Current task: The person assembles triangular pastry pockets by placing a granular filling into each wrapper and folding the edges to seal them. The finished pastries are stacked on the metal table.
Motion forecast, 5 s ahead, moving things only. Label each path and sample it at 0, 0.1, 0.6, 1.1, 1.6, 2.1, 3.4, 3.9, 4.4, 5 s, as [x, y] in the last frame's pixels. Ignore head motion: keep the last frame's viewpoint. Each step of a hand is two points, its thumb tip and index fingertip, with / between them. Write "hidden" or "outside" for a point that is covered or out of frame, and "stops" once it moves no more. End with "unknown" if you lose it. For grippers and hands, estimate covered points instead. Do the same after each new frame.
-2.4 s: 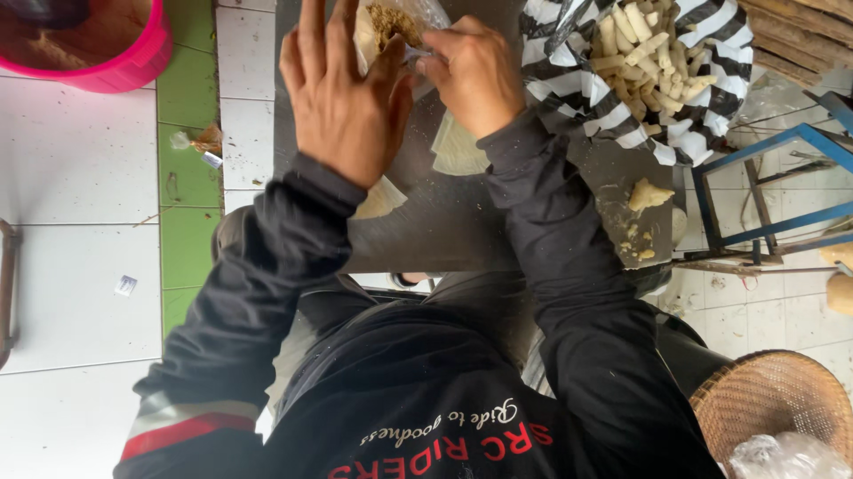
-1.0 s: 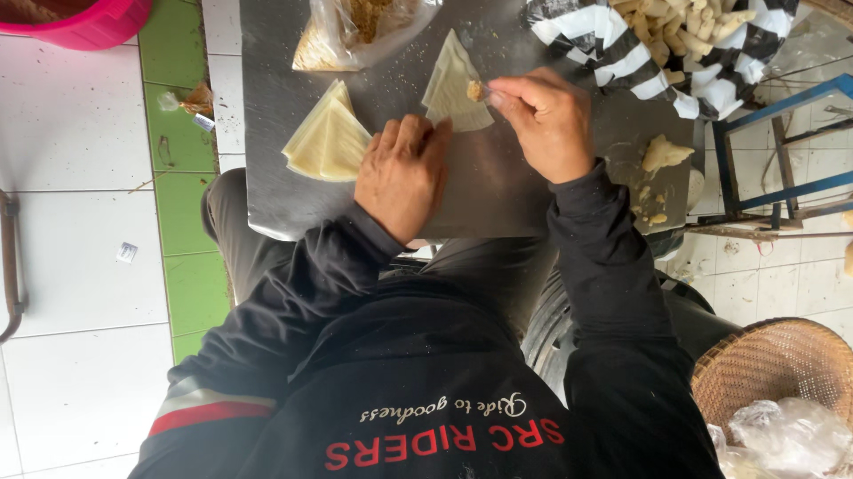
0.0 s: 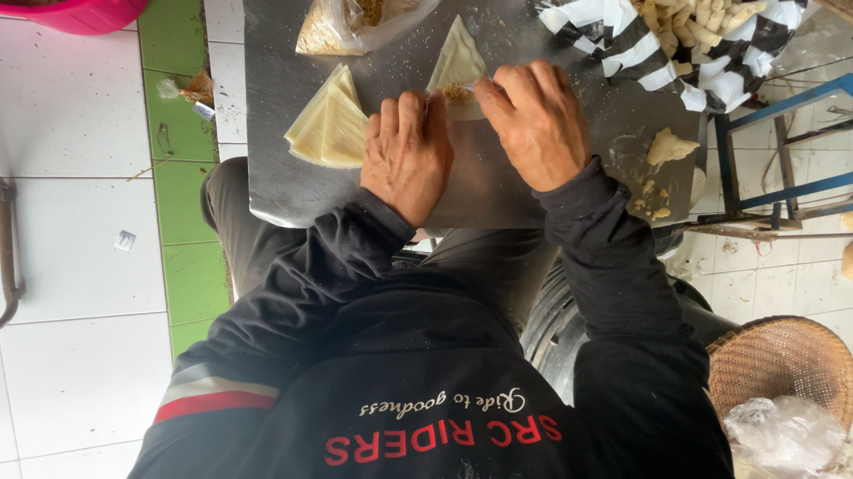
triangular pastry wrapper: [457, 69] [457, 69] [457, 69] [457, 69] [457, 69] [457, 69] [496, 77] [488, 76] [507, 69] [519, 75]
small clear plastic scoop: [468, 90] [470, 90] [479, 88] [469, 46] outside hidden hidden hidden hidden hidden
left hand: [434, 133]/[434, 91] [440, 128]/[431, 86] [451, 139]/[451, 91] [447, 160]/[455, 119] [427, 144]/[424, 134] [428, 125]/[418, 124] [448, 116]/[454, 91] [442, 124]/[454, 89] [444, 121]/[446, 56] [443, 85]/[465, 46]
right hand: [494, 102]/[485, 84] [498, 104]/[487, 83] [504, 105]/[490, 81] [479, 63]/[483, 41] outside [487, 122]/[521, 68] [471, 114]/[506, 62] [463, 123]/[483, 57] [468, 106]/[477, 38] [484, 82]/[481, 15]

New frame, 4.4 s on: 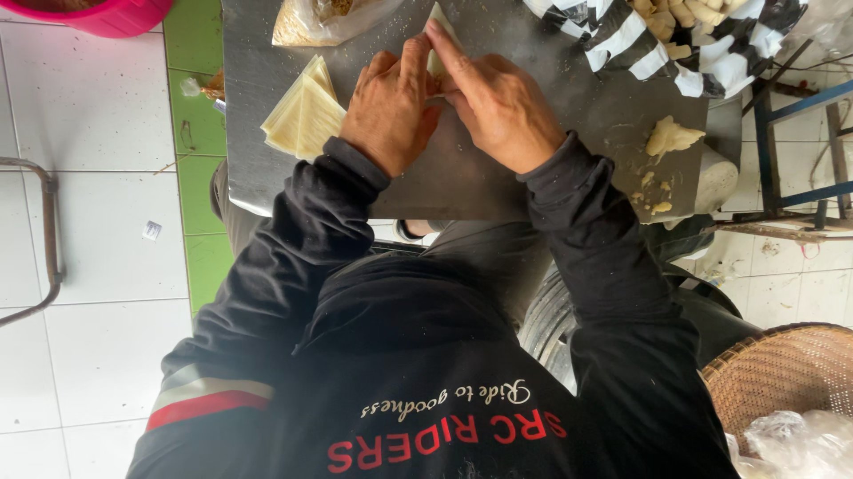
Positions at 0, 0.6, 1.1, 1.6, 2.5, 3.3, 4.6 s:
left hand: [427, 113]/[422, 46] [423, 76]/[440, 34] [431, 67]/[438, 25] [430, 79]/[441, 39] [435, 57]/[445, 30] [430, 57]/[427, 51] [429, 50]/[427, 42]
right hand: [447, 97]/[439, 24] [464, 71]/[444, 0] [458, 57]/outside [455, 83]/[457, 9] [463, 61]/outside [457, 68]/[449, 10] [459, 60]/[444, 3]

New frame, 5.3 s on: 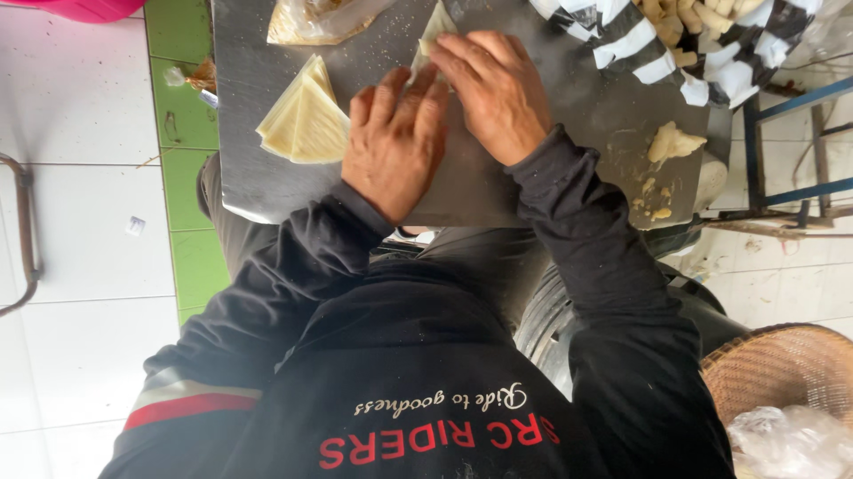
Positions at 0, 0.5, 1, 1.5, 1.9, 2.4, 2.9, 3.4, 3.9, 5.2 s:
triangular pastry wrapper: [431, 44] [431, 26] [448, 8] outside outside hidden hidden hidden hidden hidden
triangular pastry wrapper: [442, 67] [442, 67] [442, 67] [442, 67] [442, 67] [442, 67] [454, 37] [473, 69] [446, 120] [446, 120]
left hand: [435, 124]/[434, 78] [436, 140]/[428, 101] [438, 140]/[426, 98] [440, 144]/[431, 101] [434, 140]/[427, 109] [406, 110]/[407, 82] [416, 63]/[412, 37] [438, 84]/[443, 68] [341, 34]/[339, 18] [350, 23]/outside
right hand: [461, 77]/[434, 41] [468, 52]/[443, 7] [501, 18]/outside outside [522, 12]/outside [503, 96]/[514, 52] [504, 60]/[491, 14] [508, 84]/[514, 27] [438, 32]/[441, 8] outside

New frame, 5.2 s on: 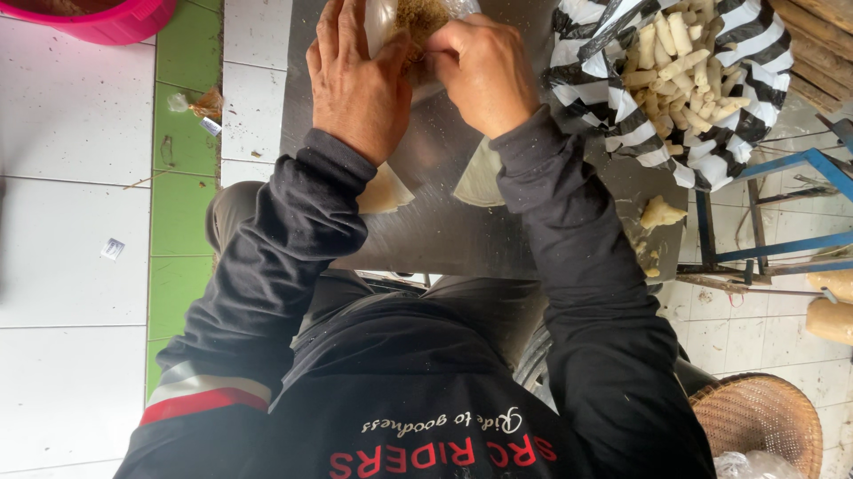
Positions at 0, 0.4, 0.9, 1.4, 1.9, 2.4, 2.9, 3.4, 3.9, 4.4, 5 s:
small clear plastic scoop: hidden [463, 65] [509, 170] [503, 173] [511, 175] [527, 172] [509, 176] [481, 56] hidden hidden hidden
left hand: [394, 75]/[402, 40] [416, 117]/[424, 78] [462, 207]/[477, 176] [457, 204]/[474, 171] [467, 209]/[476, 189] [468, 201]/[476, 174] [466, 202]/[496, 162] [468, 211]/[477, 177] [459, 192]/[454, 179] [461, 187]/[455, 184] [465, 183]/[470, 173]
right hand: [440, 51]/[437, 46] [479, 67]/[481, 59] [524, 172]/[520, 160] [521, 184]/[511, 170] [523, 188]/[516, 174] [540, 181]/[534, 171] [515, 182]/[510, 175] [500, 69]/[499, 44] [514, 84]/[523, 73] [508, 198]/[539, 162] [508, 192]/[560, 155]

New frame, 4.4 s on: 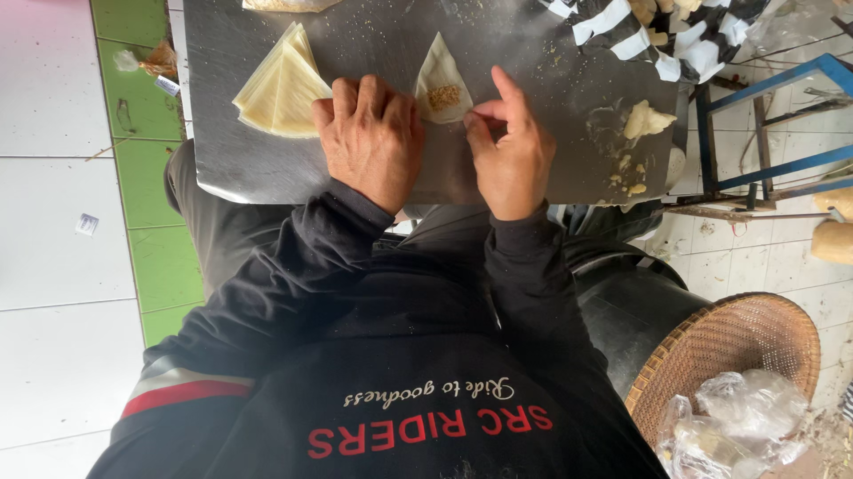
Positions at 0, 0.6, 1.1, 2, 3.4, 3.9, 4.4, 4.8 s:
triangular pastry wrapper: [441, 84] [441, 83] [438, 75] [444, 87] [438, 76] [441, 74] [445, 67] [449, 64]
left hand: [413, 107]/[405, 104] [416, 101]/[418, 87] [430, 98]/[426, 70] [417, 111]/[411, 109] [410, 111]/[412, 105] [408, 108]/[425, 90] [419, 102]/[428, 84] [419, 82]/[432, 73]
right hand: [469, 118]/[497, 69] [469, 110]/[517, 55] [448, 114]/[474, 60] [452, 120]/[474, 101] [446, 119]/[457, 74] [449, 125]/[448, 108] [453, 112]/[451, 99] [457, 91]/[460, 86]

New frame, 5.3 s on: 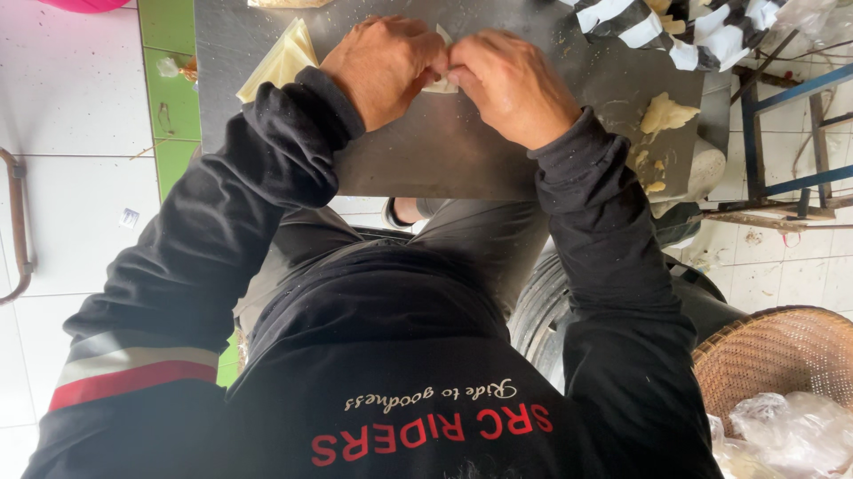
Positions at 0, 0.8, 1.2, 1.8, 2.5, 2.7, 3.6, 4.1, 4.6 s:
triangular pastry wrapper: [444, 64] [450, 60] [451, 74] [449, 65] [450, 62] [449, 53] [446, 49] [441, 43] [426, 26]
left hand: [430, 76]/[437, 69] [432, 83]/[441, 73] [435, 71]/[438, 52] [438, 55]/[441, 34] [438, 71]/[440, 41] [437, 75]/[435, 67] [431, 66]/[427, 63] [424, 59]/[422, 52] [372, 103]/[374, 71]
right hand: [455, 70]/[456, 65] [457, 91]/[460, 77] [459, 77]/[460, 72] [457, 81]/[457, 76] [459, 83]/[457, 76] [461, 80]/[459, 73] [474, 71]/[459, 62] [463, 79]/[453, 42] [451, 26]/outside

